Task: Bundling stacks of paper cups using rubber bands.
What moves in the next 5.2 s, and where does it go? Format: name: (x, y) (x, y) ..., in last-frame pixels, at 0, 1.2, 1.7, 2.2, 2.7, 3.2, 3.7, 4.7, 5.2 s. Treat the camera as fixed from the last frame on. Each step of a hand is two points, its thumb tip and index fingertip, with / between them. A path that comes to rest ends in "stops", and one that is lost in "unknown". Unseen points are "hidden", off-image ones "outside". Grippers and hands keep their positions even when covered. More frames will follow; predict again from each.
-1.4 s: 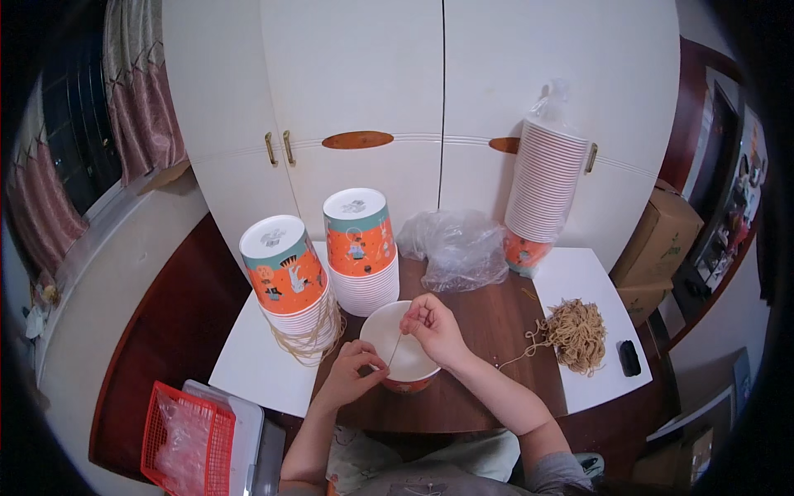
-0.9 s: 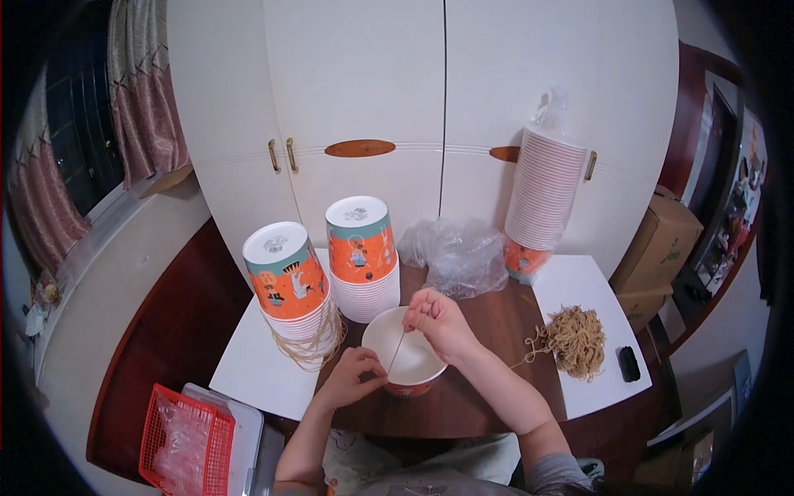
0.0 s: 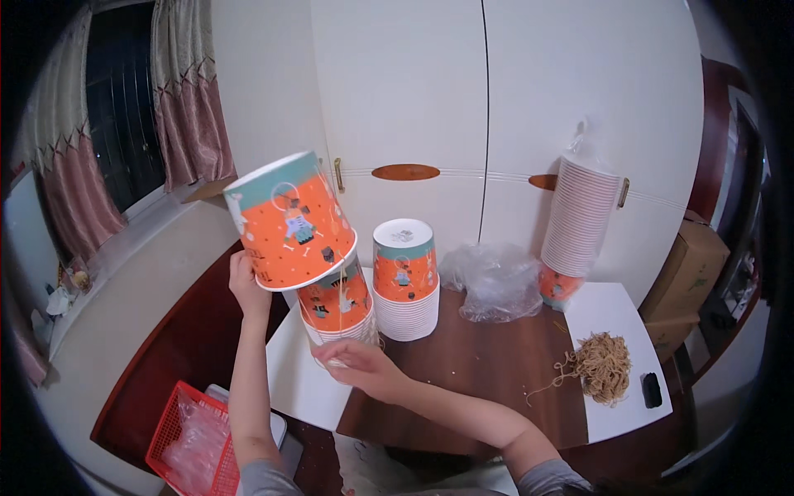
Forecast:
orange and teal paper cup: (293, 223) (334, 279) stops
orange and teal paper cup: (404, 259) (404, 259) (404, 259) (404, 259) (404, 259) (410, 259) (402, 193) (488, 391) (497, 397)
piece of jute twine: (543, 388) (543, 388) (543, 388) (558, 387) (578, 394) (553, 408) (561, 399) (570, 373) (559, 377)
left hand: (264, 260)/(260, 257) (338, 284)/(327, 261) (488, 387)/(491, 383) (524, 412)/(524, 410) (526, 388)/(529, 382) (409, 249)/(404, 241) (384, 183)/(381, 184) (439, 395)/(443, 383) (466, 411)/(462, 382)
right hand: (334, 372)/(321, 357) (417, 477)/(403, 466) (456, 486)/(447, 475) (525, 455)/(523, 444) (523, 430)/(525, 426) (457, 464)/(454, 461) (490, 439)/(489, 432) (529, 400)/(530, 395) (492, 388)/(490, 382)

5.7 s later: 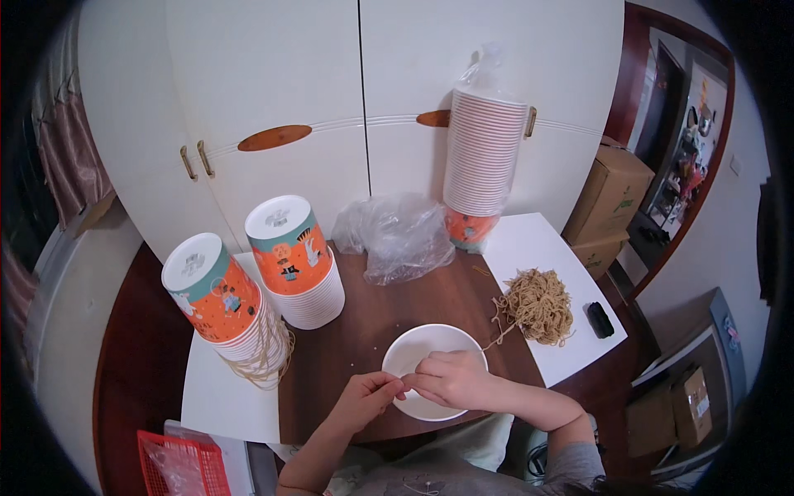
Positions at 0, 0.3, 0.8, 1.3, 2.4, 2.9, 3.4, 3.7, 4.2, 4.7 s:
orange and teal paper cup: (434, 372) (435, 372) (431, 371) (433, 371) (420, 349) stops
piece of jute twine: (493, 343) (493, 344) (490, 343) (489, 341) (388, 368) (378, 367) (381, 364) (376, 374) (374, 370) (376, 364)
left hand: (398, 382)/(404, 388) (399, 391)/(398, 388) (374, 358)/(379, 351) (380, 365)/(385, 357) (353, 374)/(357, 373) (371, 357)/(374, 352) (376, 362)/(379, 361) (367, 364)/(367, 362) (371, 369)/(367, 364) (367, 361)/(360, 357)
right hand: (419, 388)/(411, 383) (412, 390)/(409, 385) (401, 361)/(402, 359) (398, 364)/(400, 360) (410, 372)/(406, 363) (399, 355)/(390, 355) (392, 363)/(391, 360) (390, 388)/(391, 383) (378, 378)/(382, 362) (381, 368)/(382, 350)

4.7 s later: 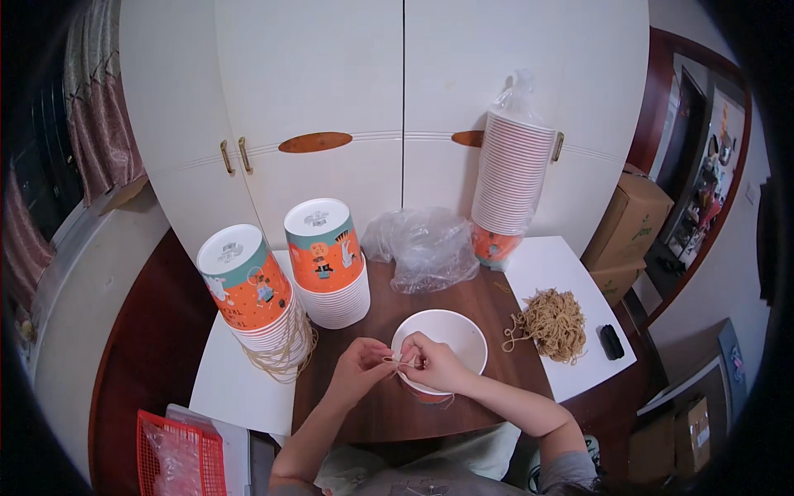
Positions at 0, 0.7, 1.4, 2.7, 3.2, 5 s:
left hand: (391, 361)/(384, 357) (389, 369)/(390, 360) (396, 374)/(397, 371) (394, 374)/(399, 368) (391, 366)/(395, 366) (395, 378)/(393, 371)

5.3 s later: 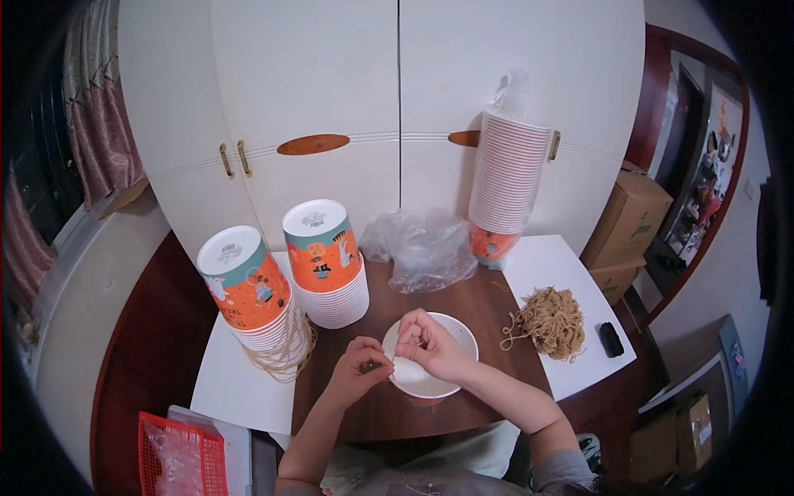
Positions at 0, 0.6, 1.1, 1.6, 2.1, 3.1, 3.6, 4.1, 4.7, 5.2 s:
orange and teal paper cup: (428, 358) (429, 356) (429, 354) (411, 351) (408, 350) (457, 362) (455, 363) (450, 366) (457, 363) (457, 362)
piece of jute twine: (396, 356) (423, 317) (453, 311) (443, 315) (437, 308) (464, 342) (479, 339) (471, 344) (480, 346) (478, 345)
left hand: (389, 372)/(386, 366) (396, 383)/(394, 377) (460, 418)/(462, 388) (440, 333)/(439, 317) (374, 323)/(374, 318) (417, 382)/(410, 369) (393, 394)/(391, 386) (394, 393)/(393, 378) (400, 396)/(410, 405) (404, 396)/(411, 402)
right hand: (397, 349)/(401, 334) (440, 286)/(444, 269) (442, 272)/(443, 261) (437, 300)/(437, 290) (461, 302)/(459, 293) (425, 375)/(420, 370) (429, 371)/(427, 368) (418, 376)/(414, 375) (432, 394)/(430, 390) (430, 396)/(426, 394)

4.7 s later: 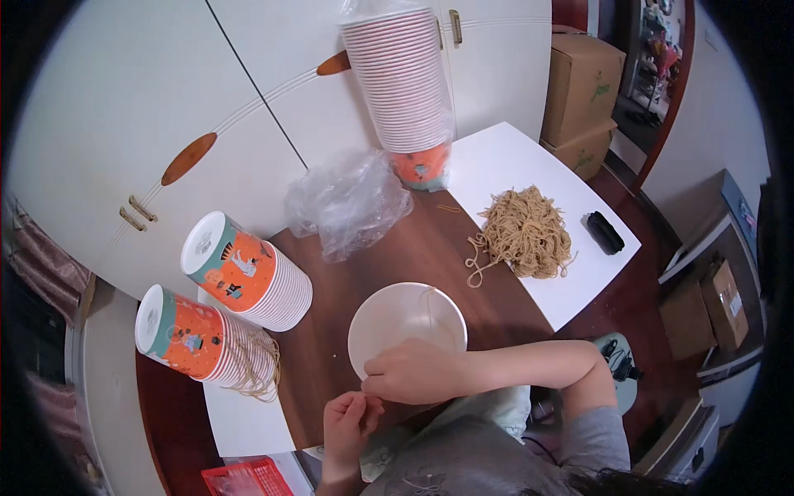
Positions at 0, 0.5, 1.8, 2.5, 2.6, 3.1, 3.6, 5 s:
piece of jute twine: (429, 310) (426, 309) (425, 316) (425, 314) (428, 313) (369, 392) (359, 397) (403, 339)
left hand: (359, 396)/(373, 401) (365, 391)/(374, 398) (371, 398)/(368, 388) (379, 398)/(366, 387) (383, 397)/(371, 387) (351, 396)/(351, 392) (341, 369)/(340, 372) (365, 381)/(371, 378)
right hand: (383, 393)/(380, 387) (384, 393)/(380, 390) (387, 387)/(387, 383) (387, 387)/(388, 380) (387, 386)/(388, 380) (386, 385)/(382, 374) (378, 374)/(369, 379) (396, 406)/(384, 404)

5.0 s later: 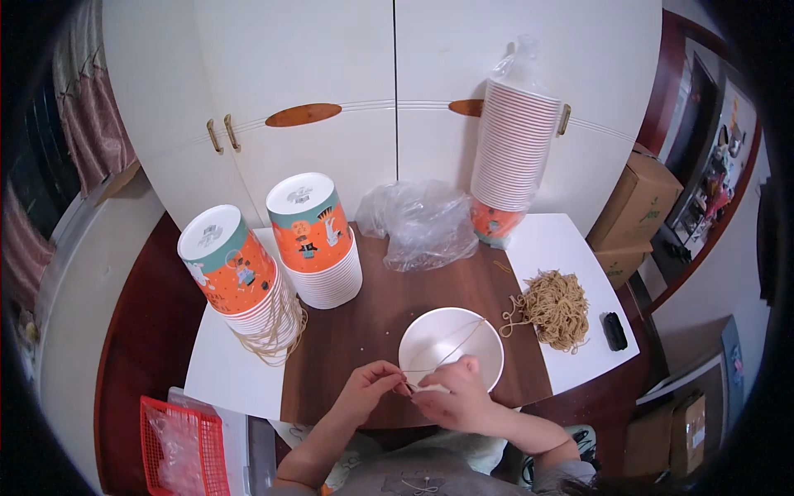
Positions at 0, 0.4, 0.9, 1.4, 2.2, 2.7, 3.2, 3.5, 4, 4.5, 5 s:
orange and teal paper cup: (450, 356) (450, 355) (452, 354) (452, 354) (453, 352) (452, 351) (450, 355) (451, 356) (452, 352) (429, 346) (424, 354)
piece of jute twine: (453, 350) (466, 341) (466, 343) (464, 342) (468, 343) (469, 342) (467, 343) (469, 344) (426, 378) (439, 329) (427, 354)
left hand: (399, 376)/(404, 376) (405, 390)/(404, 383) (393, 393)/(388, 384) (395, 392)/(400, 381) (402, 392)/(406, 390) (401, 393)/(408, 389) (413, 384)/(412, 381) (406, 375)/(405, 374) (401, 379)/(398, 375) (404, 384)/(405, 376) (400, 391)/(398, 386)
right hand: (424, 405)/(419, 398) (415, 399)/(410, 380) (416, 387)/(420, 375) (416, 392)/(419, 378) (417, 393)/(417, 383) (423, 392)/(417, 387) (427, 385)/(425, 379) (431, 385)/(428, 379) (436, 380)/(435, 374) (419, 381)/(414, 367) (450, 327)/(451, 306)

